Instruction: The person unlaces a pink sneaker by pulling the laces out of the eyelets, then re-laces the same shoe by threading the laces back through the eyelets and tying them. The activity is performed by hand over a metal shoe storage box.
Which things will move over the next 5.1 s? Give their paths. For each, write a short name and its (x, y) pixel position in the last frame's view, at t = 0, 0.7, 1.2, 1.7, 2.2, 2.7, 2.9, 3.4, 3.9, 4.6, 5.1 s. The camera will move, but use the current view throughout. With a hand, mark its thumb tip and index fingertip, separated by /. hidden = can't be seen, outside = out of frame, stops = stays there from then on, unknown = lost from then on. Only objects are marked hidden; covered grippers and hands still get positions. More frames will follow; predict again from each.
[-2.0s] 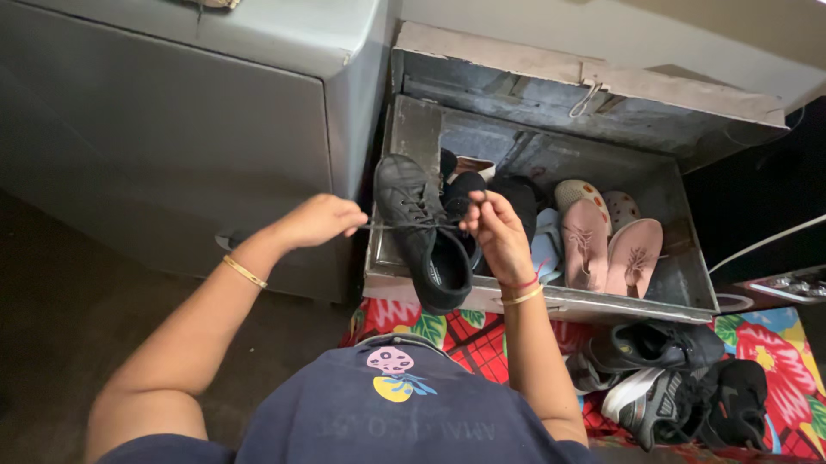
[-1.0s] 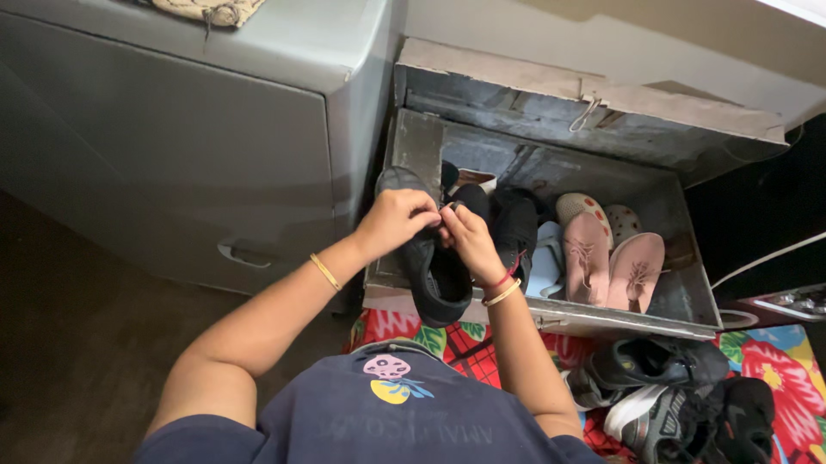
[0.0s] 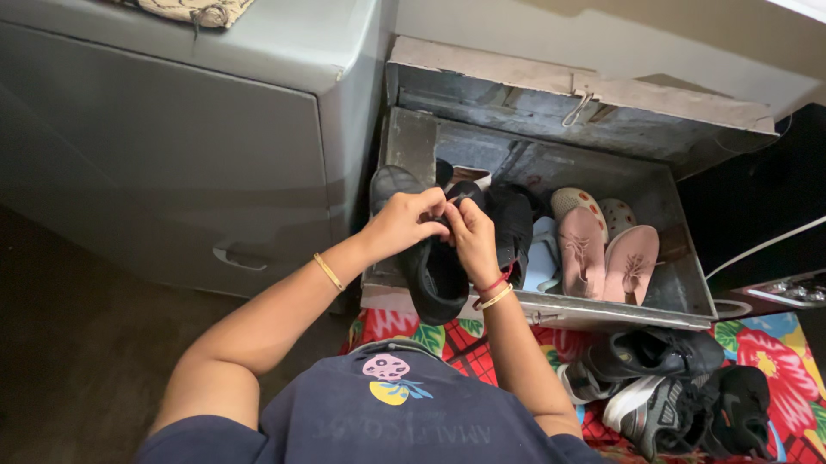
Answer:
black lace-up shoe: (423, 249) (418, 247) (419, 243) (419, 241) (438, 236) (702, 277) (706, 278) (761, 389) stops
pink knit sneaker: (631, 266) (631, 266) (631, 266) (631, 266) (631, 266) (631, 266) (631, 266) (631, 266) (657, 267) (616, 233) (461, 241)
pink shoelace: (632, 271) (632, 271) (632, 271) (632, 271) (632, 271) (632, 271) (632, 271) (632, 271) (632, 271) (602, 227) (467, 226)
left hand: (445, 231)/(434, 212) (434, 217)/(430, 214) (400, 209)/(389, 192) (404, 217)/(388, 200) (506, 307)/(495, 267) (660, 366)/(697, 330) (672, 355)/(703, 324) (637, 309)/(663, 272) (631, 316)/(631, 268) (565, 259)/(556, 236) (457, 235)/(457, 221)
right hand: (448, 207)/(444, 218) (436, 235)/(444, 217) (471, 241)/(471, 250) (456, 254)/(485, 227) (488, 286)/(480, 259) (702, 317)/(705, 315) (699, 304)/(713, 303) (692, 283)/(691, 279) (630, 272)/(633, 270) (580, 247)/(582, 236) (481, 244)/(482, 246)

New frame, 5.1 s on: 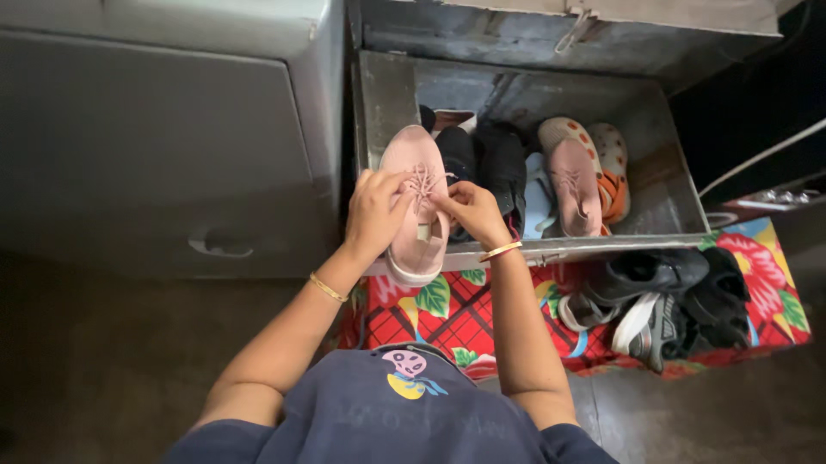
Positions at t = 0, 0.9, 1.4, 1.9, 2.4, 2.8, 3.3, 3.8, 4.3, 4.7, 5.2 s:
pink knit sneaker: (414, 204) (399, 204) (406, 209) (398, 206) (401, 209) (399, 204) (392, 207) (397, 212) (397, 208) (393, 213) (381, 211)
pink shoelace: (419, 184) (406, 182) (424, 190) (408, 186) (414, 175) (410, 185) (398, 189) (407, 191) (436, 201) (401, 192) (402, 202)
left hand: (410, 193)/(409, 178) (395, 196)/(393, 195) (338, 159)/(329, 164) (376, 180)/(366, 171) (399, 183)/(392, 177) (331, 147)/(318, 162) (408, 224)/(406, 147) (408, 224)/(397, 157) (404, 210)/(401, 196) (388, 183)/(380, 183) (407, 193)/(386, 194)
right hand: (439, 197)/(440, 199) (404, 185)/(412, 181) (511, 112)/(503, 116) (405, 196)/(409, 184) (441, 151)/(430, 157) (543, 123)/(531, 134) (403, 200)/(401, 192) (416, 193)/(427, 179) (474, 153)/(503, 156) (400, 213)/(419, 191) (405, 201)/(412, 187)

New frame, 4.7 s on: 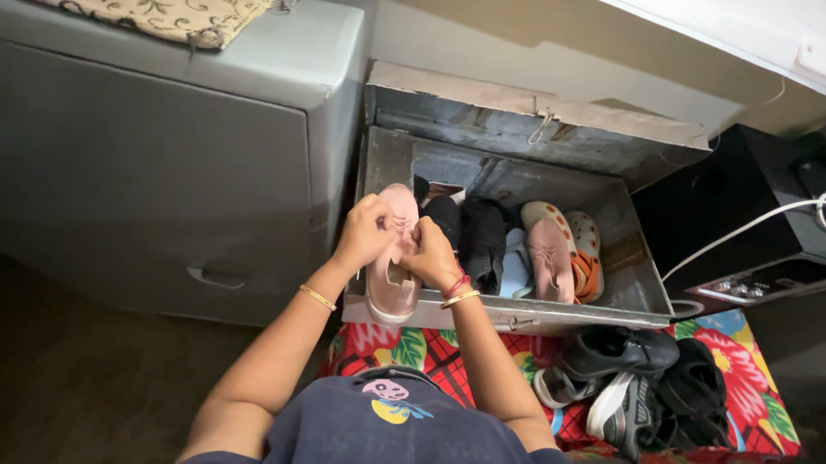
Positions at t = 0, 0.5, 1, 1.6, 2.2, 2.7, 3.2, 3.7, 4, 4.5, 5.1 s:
pink shoelace: (401, 228) (403, 237) (382, 231) (342, 236) (392, 233) (386, 228) (395, 227) (389, 228) (394, 227) (434, 218) (449, 222)
left hand: (392, 228)/(385, 226) (407, 238)/(389, 237) (365, 216)/(353, 225) (237, 191)/(264, 236) (395, 248)/(383, 220) (396, 259)/(381, 200) (404, 260)/(379, 201) (401, 264)/(380, 202) (401, 264)/(381, 202) (400, 267)/(384, 203) (401, 269)/(387, 212)
right hand: (400, 256)/(418, 238) (406, 247)/(413, 234) (419, 245)/(422, 235) (421, 246)/(421, 233) (416, 254)/(406, 222) (390, 236)/(386, 229) (424, 216)/(430, 208) (401, 244)/(397, 233) (407, 236)/(407, 230) (498, 183)/(493, 196) (545, 179)/(533, 190)

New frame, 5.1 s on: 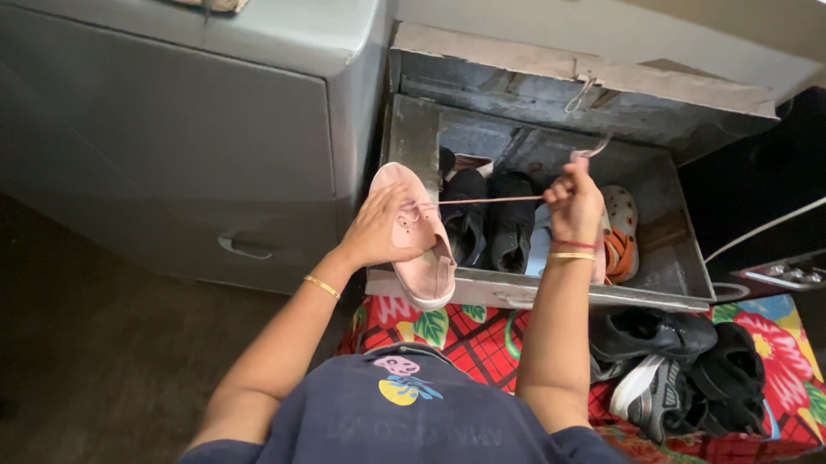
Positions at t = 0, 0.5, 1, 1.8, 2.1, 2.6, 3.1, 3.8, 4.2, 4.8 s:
pink shoelace: (471, 202) (416, 211) (404, 210) (406, 208) (406, 207) (437, 208) (468, 203) (410, 205) (348, 197) (372, 214)
left hand: (419, 251)/(406, 192) (412, 227)/(406, 219) (385, 234)/(378, 241) (413, 243)/(403, 176) (414, 249)/(404, 174) (416, 251)/(407, 177) (416, 252)/(408, 180) (406, 198)/(395, 203) (273, 172)/(249, 192) (331, 215)/(317, 206)
right hand: (579, 159)/(564, 170) (421, 235)/(438, 213) (435, 218)/(452, 212) (415, 210)/(411, 203) (410, 213)/(410, 207) (467, 194)/(471, 212) (538, 172)/(523, 165) (423, 233)/(440, 202) (436, 228)/(453, 202) (421, 210)/(418, 206)

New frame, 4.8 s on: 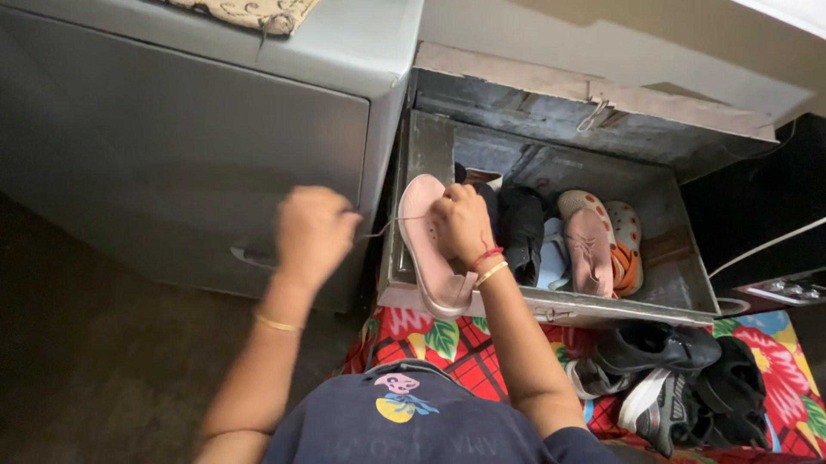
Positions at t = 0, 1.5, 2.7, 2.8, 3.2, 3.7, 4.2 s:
pink shoelace: (394, 222) (518, 269) (519, 270) (520, 269) (497, 252) (511, 266) (482, 259)
left hand: (355, 223)/(342, 214) (442, 254)/(432, 175) (439, 248)/(435, 180) (441, 254)/(436, 183) (440, 256)/(431, 182) stops
right hand: (440, 218)/(437, 214) (437, 220)/(439, 215) (434, 222)/(436, 217) (434, 213)/(435, 203) (522, 180)/(532, 181) (433, 221)/(438, 217) (462, 194)/(458, 191)

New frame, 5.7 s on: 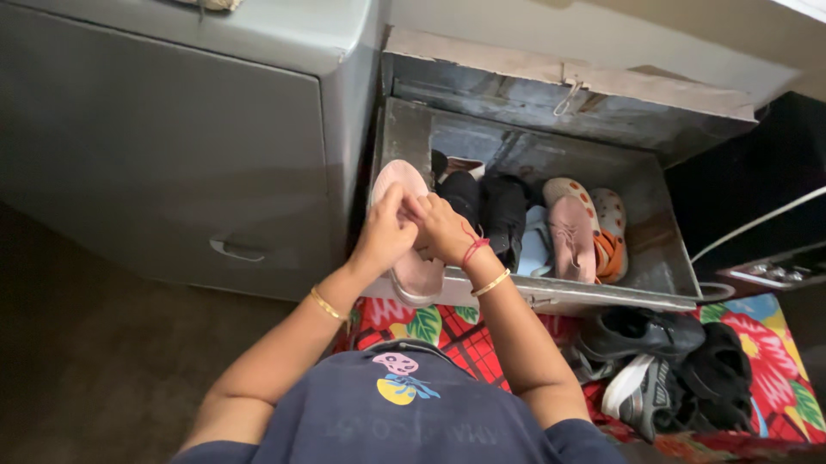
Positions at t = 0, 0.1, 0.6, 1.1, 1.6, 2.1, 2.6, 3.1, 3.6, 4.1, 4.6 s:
pink knit sneaker: (408, 232) (406, 232) (422, 176) (425, 181) (426, 183) (426, 188) stops
pink shoelace: hidden hidden hidden (481, 241) (450, 254) (447, 252) (453, 248) (452, 245) (451, 246) stops
left hand: (406, 222)/(412, 211) (419, 230)/(419, 220) (425, 196)/(456, 216) (413, 177)/(420, 173) (427, 188)/(429, 179) (431, 190)/(431, 179) (436, 193)/(435, 185) (438, 193)/(437, 186) (436, 195)/(435, 184) (437, 196)/(437, 194) (438, 197)/(439, 193)
right hand: (418, 249)/(408, 209) (409, 229)/(414, 206) (443, 196)/(455, 208) (418, 221)/(438, 219) (463, 196)/(453, 202) (460, 199)/(464, 198) (457, 201)/(458, 201) (458, 207)/(461, 202) (462, 206)/(463, 201) (456, 206)/(460, 204) (453, 208)/(460, 187)

